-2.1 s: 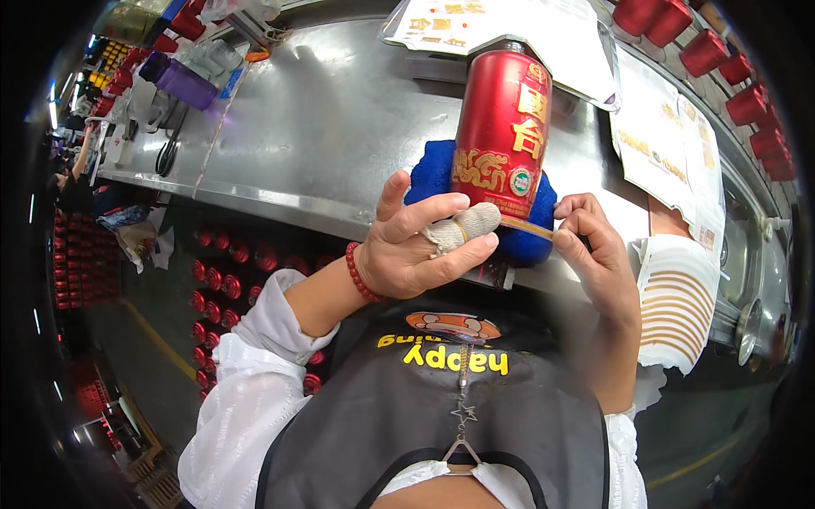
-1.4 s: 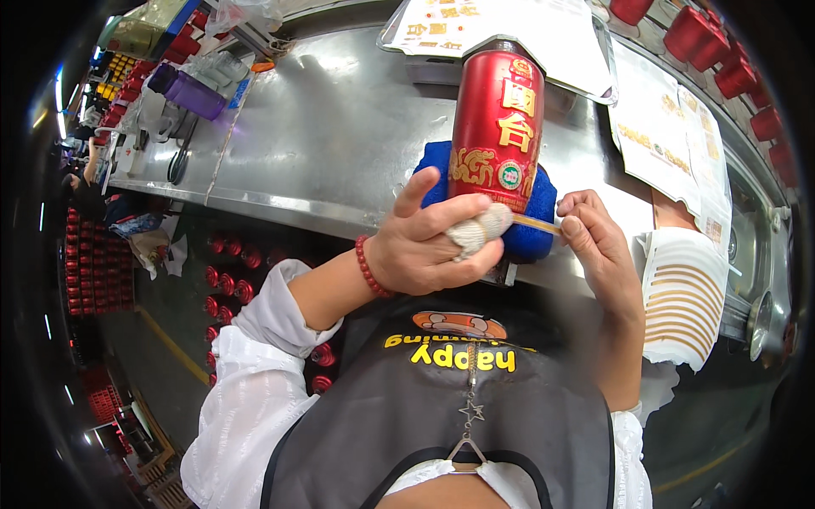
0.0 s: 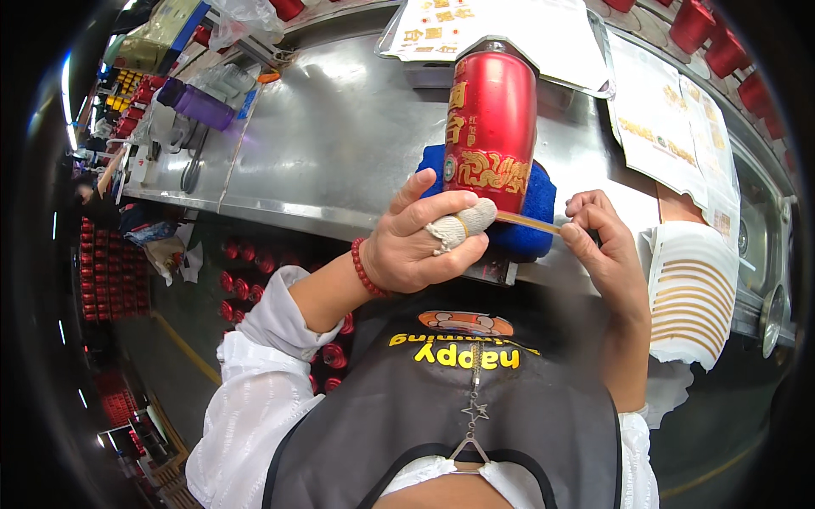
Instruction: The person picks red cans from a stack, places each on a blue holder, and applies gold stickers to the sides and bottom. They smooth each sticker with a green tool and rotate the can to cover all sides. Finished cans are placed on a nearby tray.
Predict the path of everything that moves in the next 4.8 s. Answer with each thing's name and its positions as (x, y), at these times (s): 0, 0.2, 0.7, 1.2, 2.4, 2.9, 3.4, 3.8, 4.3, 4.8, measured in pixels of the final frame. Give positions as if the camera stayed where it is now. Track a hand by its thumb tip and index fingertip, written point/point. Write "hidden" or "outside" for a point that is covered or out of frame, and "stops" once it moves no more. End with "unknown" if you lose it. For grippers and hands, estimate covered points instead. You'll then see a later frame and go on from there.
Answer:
thin gold strip sticker: (520, 219) (539, 224) (505, 216) (527, 218) (499, 215) (483, 212) (482, 212) (492, 214) (478, 211) (495, 215)
left hand: (466, 239)/(477, 245) (490, 238)/(505, 243) (451, 230)/(462, 230) (496, 221)/(514, 207) (499, 218)/(489, 137) (491, 240)/(456, 136) (497, 211)/(462, 122) (492, 207)/(458, 119) (494, 206)/(455, 122) (456, 241)/(474, 215)
right hand: (560, 231)/(577, 242) (558, 230)/(575, 241) (548, 224)/(564, 235) (541, 222)/(559, 230) (538, 222)/(557, 231) (538, 226)/(547, 215) (527, 250)/(519, 213) stops

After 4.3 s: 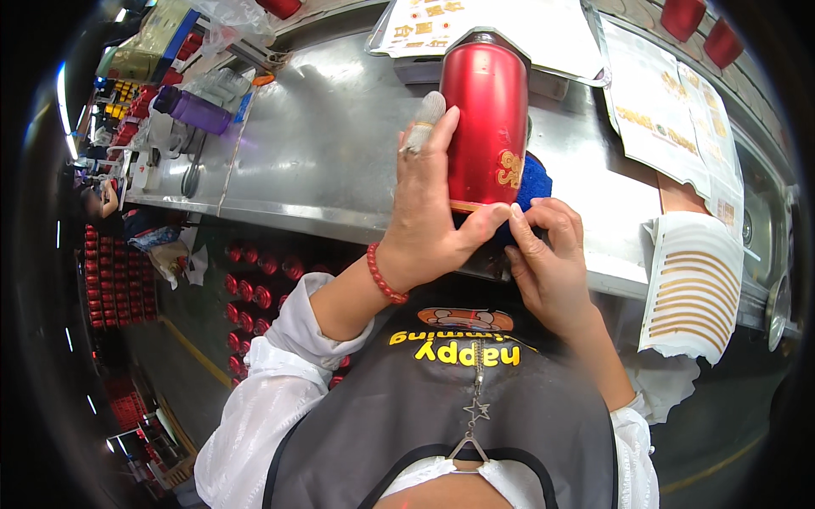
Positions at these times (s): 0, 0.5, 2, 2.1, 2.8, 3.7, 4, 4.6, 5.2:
red bottle-shaped can: (485, 122) (481, 128) (478, 122) (480, 120) (486, 100) (481, 126) (471, 132) (468, 141) (493, 135)
thin gold strip sticker: (471, 207) (488, 211) hidden hidden hidden (468, 209) (462, 216) (457, 233) (483, 223)
dark green scraper tool: hidden hidden (590, 200) (597, 196) (568, 180) (518, 219) (520, 129) (520, 129) hidden
left hand: (486, 202)/(443, 118) (450, 238)/(466, 212) (486, 230)/(508, 210) (512, 236)/(539, 228) (503, 203)/(486, 134) (484, 213)/(449, 128) (452, 216)/(417, 145) (446, 221)/(412, 153) (487, 228)/(437, 138)
right hand: (519, 250)/(508, 209) (519, 246)/(508, 209) (563, 217)/(569, 164) (593, 192)/(602, 155) (547, 186)/(546, 170) (535, 206)/(535, 181) (713, 179)/(698, 145) (735, 163)/(740, 170) (693, 108)/(697, 111)

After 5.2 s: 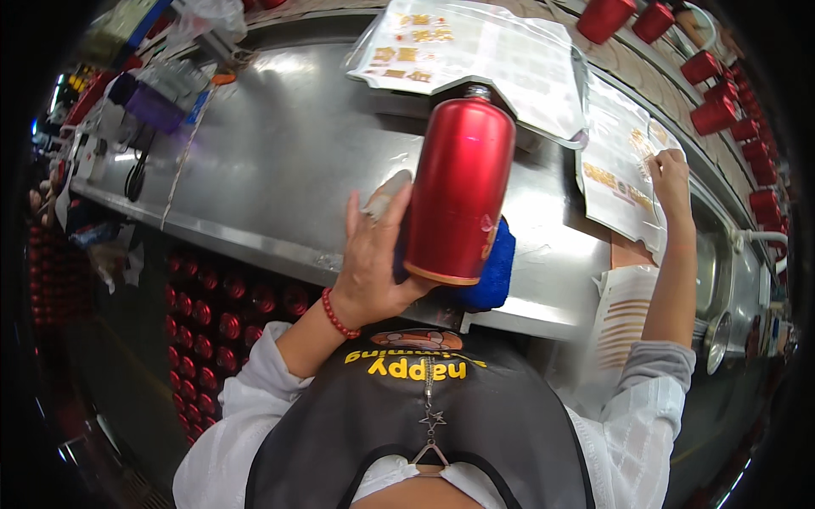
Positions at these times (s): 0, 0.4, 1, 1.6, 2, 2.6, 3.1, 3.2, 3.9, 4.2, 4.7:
rectangular gold character sticker: (653, 165) (536, 177) (458, 166) (461, 168) (461, 171) (459, 179) (462, 172) stops
left hand: (443, 279)/(401, 186) (446, 272)/(405, 182) (429, 215)/(412, 141) (461, 183)/(420, 116) (461, 172)/(421, 113) (457, 167)/(419, 113) (459, 168)/(420, 111) (460, 167)/(419, 112) (440, 145)/(425, 110) (452, 165)/(425, 114) (441, 147)/(426, 112)
right hand: (650, 156)/(653, 159) (549, 171)/(565, 164) (462, 152)/(480, 140) (473, 213)/(468, 163) (469, 214)/(474, 157) (459, 214)/(470, 156) (461, 210)/(476, 147) (461, 209)/(477, 146) (469, 216)/(484, 152) (468, 219)/(481, 156) (493, 196)/(506, 139)

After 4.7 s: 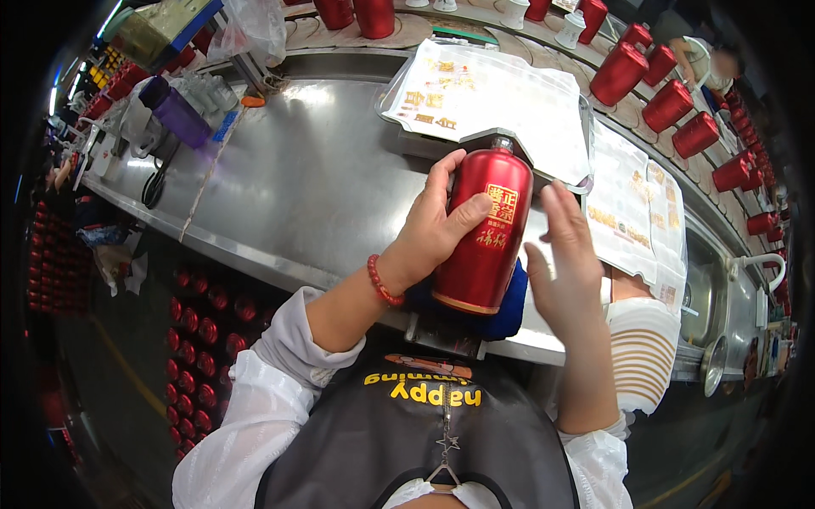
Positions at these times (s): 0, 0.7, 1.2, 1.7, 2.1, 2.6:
dark green scraper tool: hidden (516, 209) (566, 232) hidden hidden hidden
rectangular gold character sticker: (498, 216) (498, 218) (501, 210) (502, 214) (502, 218) (490, 238)
left hand: (481, 194)/(462, 158) (446, 253)/(451, 171) (490, 306)/(521, 255) (467, 301)/(443, 223) (459, 305)/(479, 228) (496, 145)/(510, 174)
right hand: (521, 240)/(538, 191) (515, 201)/(521, 188) (553, 224)/(561, 218) (491, 212)/(495, 201) (507, 284)/(505, 267) (603, 31)/(612, 33)

